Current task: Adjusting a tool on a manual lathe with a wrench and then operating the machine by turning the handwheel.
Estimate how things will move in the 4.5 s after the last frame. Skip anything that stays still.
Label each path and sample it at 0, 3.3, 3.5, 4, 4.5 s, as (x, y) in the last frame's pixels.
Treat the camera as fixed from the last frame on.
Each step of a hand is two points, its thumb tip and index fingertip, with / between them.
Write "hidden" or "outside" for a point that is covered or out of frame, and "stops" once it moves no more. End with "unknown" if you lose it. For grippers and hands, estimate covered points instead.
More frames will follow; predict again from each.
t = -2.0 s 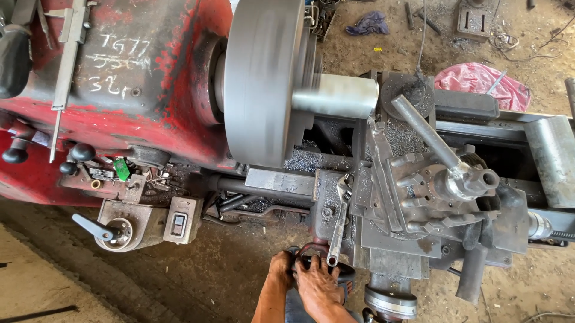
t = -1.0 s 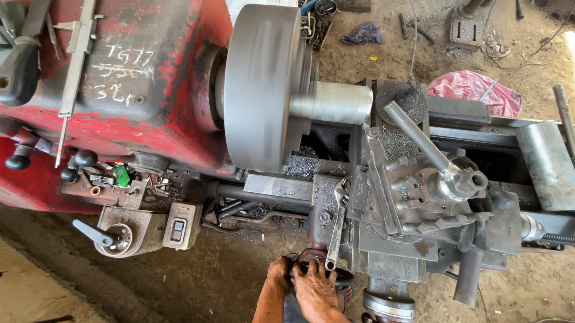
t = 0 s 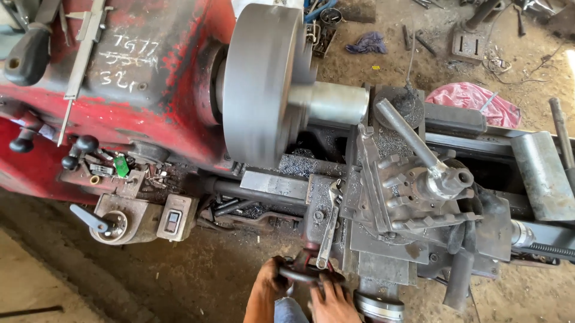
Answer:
left hand: (286, 263)/(286, 263) (320, 262)/(330, 270) (287, 255)/(300, 265) (279, 259)/(279, 267) (273, 256)/(276, 265)
right hand: (312, 309)/(313, 285) (346, 308)/(349, 294) (322, 287)/(319, 273) (308, 283)/(307, 273) (297, 275)/(303, 266)

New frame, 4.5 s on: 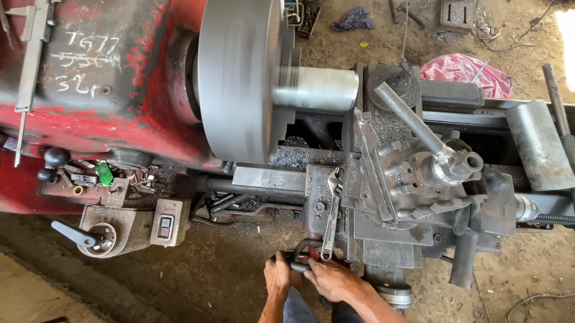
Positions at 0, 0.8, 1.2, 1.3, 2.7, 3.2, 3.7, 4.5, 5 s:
left hand: (277, 252)/(281, 261) (263, 249)/(267, 258) (300, 276)/(293, 266) (300, 276)/(293, 266) (296, 272)/(291, 269) (296, 272)/(291, 269) (290, 269)/(288, 266) (291, 262)/(292, 262) (292, 271)/(289, 269)

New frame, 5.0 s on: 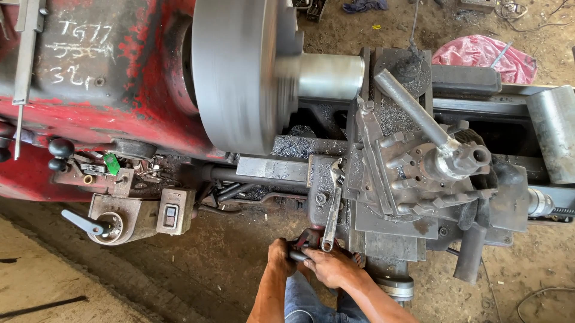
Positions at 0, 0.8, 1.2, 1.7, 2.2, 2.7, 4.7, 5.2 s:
left hand: (296, 260)/(293, 258) (295, 261)/(292, 259) (296, 259)/(293, 258) (293, 250)/(293, 248) (292, 255)/(294, 255) (289, 248)/(290, 246) (317, 243)/(317, 244) unknown

